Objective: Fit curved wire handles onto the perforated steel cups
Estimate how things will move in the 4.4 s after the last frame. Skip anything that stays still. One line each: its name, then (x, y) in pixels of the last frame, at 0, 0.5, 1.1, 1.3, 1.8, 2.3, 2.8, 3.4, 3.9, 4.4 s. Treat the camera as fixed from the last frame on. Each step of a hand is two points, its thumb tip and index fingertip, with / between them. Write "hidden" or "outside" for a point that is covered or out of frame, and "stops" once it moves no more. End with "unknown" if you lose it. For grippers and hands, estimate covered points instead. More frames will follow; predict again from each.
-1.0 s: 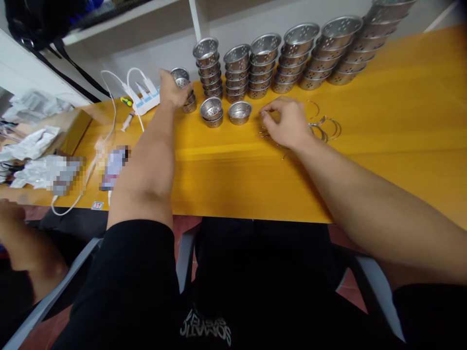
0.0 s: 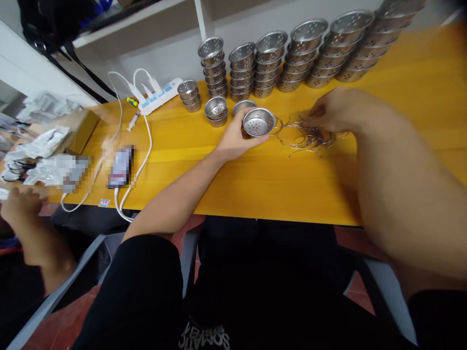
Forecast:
curved wire handle: hidden hidden hidden hidden (289, 84) (259, 113) (256, 115) (255, 128) (253, 129) (251, 125)
left hand: (272, 134)/(260, 106) (269, 135)/(258, 106) (270, 134)/(259, 105) (271, 133)/(258, 108) (263, 131)/(252, 100) (267, 144)/(255, 106) (268, 140)/(257, 109) (268, 134)/(259, 106) (265, 135)/(257, 107) (264, 130)/(252, 102)
right hand: (300, 121)/(309, 125) (304, 122)/(305, 127) (300, 115)/(300, 117) (299, 115)/(300, 116) (291, 91)/(290, 90) (253, 114)/(261, 118) (251, 115)/(257, 118) (257, 127)/(266, 124) (251, 132)/(264, 127) (260, 123)/(258, 120)

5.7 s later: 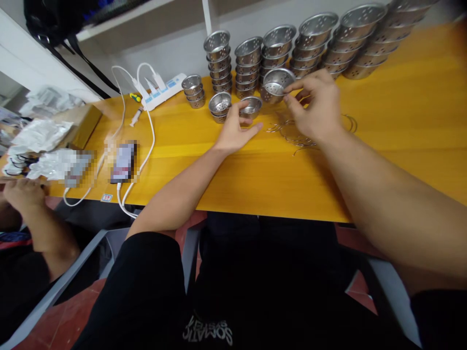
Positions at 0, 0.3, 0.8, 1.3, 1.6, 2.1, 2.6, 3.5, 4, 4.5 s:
perforated steel cup: (277, 85) (276, 88) (265, 101) (259, 107) (258, 107) (253, 99) stops
perforated steel cup: (250, 107) (250, 107) (254, 117) (257, 121) (259, 121) (252, 114) stops
perforated steel cup: (192, 84) (192, 84) (192, 84) (192, 84) (192, 84) (192, 84) (192, 84) (187, 98) (186, 94) (195, 83)
left hand: (258, 123)/(250, 101) (251, 133)/(255, 109) (253, 126)/(251, 110) (248, 123)/(247, 116) (260, 127)/(256, 133) (244, 104)/(240, 114) (205, 98)/(193, 89) (196, 104)/(183, 91) (198, 92)/(190, 98) (210, 87)/(186, 75)
right hand: (278, 99)/(278, 93) (280, 102)/(278, 95) (268, 113)/(269, 106) (259, 119)/(262, 114) (256, 119)/(261, 103) (260, 124)/(263, 104) (260, 122)/(265, 106) (256, 121)/(263, 108) (289, 100)/(286, 93) (283, 127)/(278, 128)

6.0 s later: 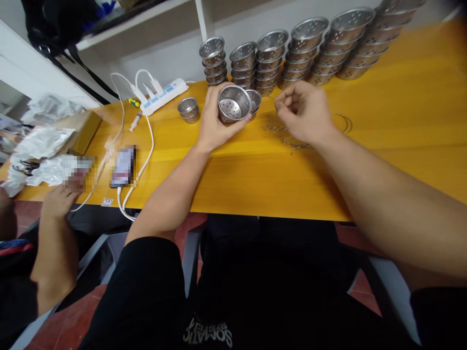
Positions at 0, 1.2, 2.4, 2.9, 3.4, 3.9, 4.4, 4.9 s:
perforated steel cup: (233, 104) (244, 107) (255, 115) (252, 117) (254, 117) (251, 116) (252, 120) (251, 123)
curved wire handle: (274, 99) (267, 92) (260, 100) (253, 120) stops
left hand: (247, 119)/(232, 88) (261, 121)/(247, 88) (266, 135)/(255, 96) (258, 131)/(257, 109) (262, 133)/(258, 108) (264, 126)/(256, 108) (264, 132)/(258, 115) (266, 134)/(258, 120)
right hand: (269, 103)/(270, 103) (269, 95)/(266, 97) (255, 103)/(262, 104) (254, 124)/(263, 116) (250, 125)/(265, 119) (256, 116)/(259, 113) (256, 125)/(257, 120) (253, 128)/(257, 125)

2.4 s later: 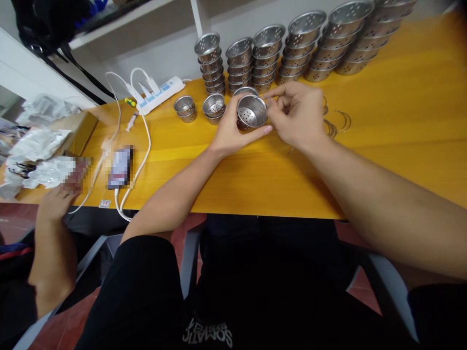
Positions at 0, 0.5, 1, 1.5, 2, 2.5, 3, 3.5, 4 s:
perforated steel cup: (252, 113) (249, 115) (251, 116) (248, 114) (249, 118) (248, 121) (248, 122) (244, 109) (243, 107)
curved wire handle: (257, 98) (249, 119) (249, 119) (249, 117) (248, 118) (249, 120) (248, 122) hidden hidden
left hand: (264, 133)/(252, 93) (255, 129)/(254, 107) (259, 131)/(255, 106) (261, 125)/(253, 106) (261, 130)/(255, 113) (263, 133)/(255, 118) (261, 134)/(256, 117) (252, 125)/(245, 88) (254, 123)/(241, 87)
right hand: (252, 101)/(258, 102) (250, 122)/(259, 114) (247, 124)/(261, 117) (252, 114)/(255, 111) (252, 124)/(254, 119) (249, 127)/(254, 123) (252, 125)/(251, 124) (250, 123)/(251, 116) (257, 120)/(248, 102)

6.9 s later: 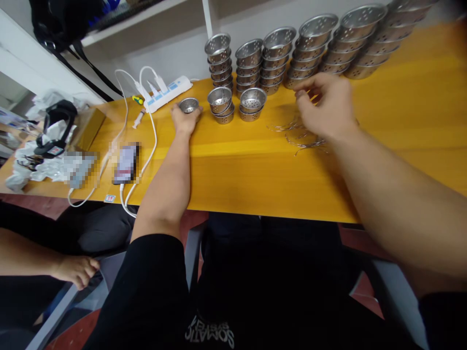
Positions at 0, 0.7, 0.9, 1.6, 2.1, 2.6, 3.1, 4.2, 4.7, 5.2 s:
perforated steel cup: hidden hidden hidden (236, 96) (245, 101) (262, 124) (263, 125) (257, 111) (262, 116) (263, 117)
curved wire handle: (278, 127) (278, 128) (281, 125) (286, 113) (293, 88) (280, 93) (277, 100) (276, 91) (267, 101) (267, 106)
right hand: (296, 96)/(289, 93) (290, 129)/(289, 130) (292, 126)/(289, 130) (295, 114)/(292, 115) (302, 93)/(294, 92) (290, 93)/(283, 93) (281, 97)/(268, 94) (278, 95)/(276, 95) (268, 105)/(267, 108) (266, 108)/(265, 108)

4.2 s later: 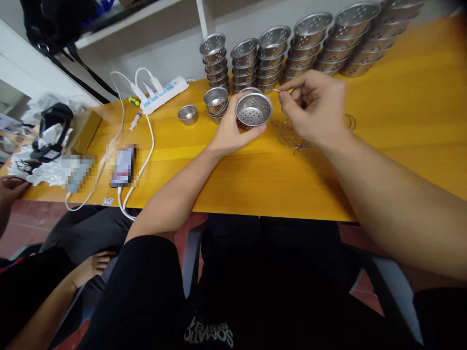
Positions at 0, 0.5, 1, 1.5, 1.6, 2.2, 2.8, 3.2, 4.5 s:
perforated steel cup: (253, 111) (258, 116) (260, 118) (260, 120) (260, 120) (254, 120) (253, 118) stops
curved wire handle: (271, 90) (263, 101) (263, 106) (264, 110) (264, 110) (255, 123) stops
left hand: (262, 121)/(253, 87) (266, 135)/(256, 93) (271, 139)/(261, 100) (273, 141)/(263, 106) (274, 138)/(263, 107) (265, 133)/(259, 106) (264, 132)/(256, 104) (261, 126)/(251, 99) (260, 130)/(252, 101)
right hand: (274, 94)/(272, 95) (265, 105)/(264, 108) (263, 108)/(261, 108) (257, 112)/(261, 112) (256, 111)/(260, 113) (256, 124)/(263, 120) (261, 118)/(260, 111) (261, 115)/(259, 106) (257, 126)/(255, 122)

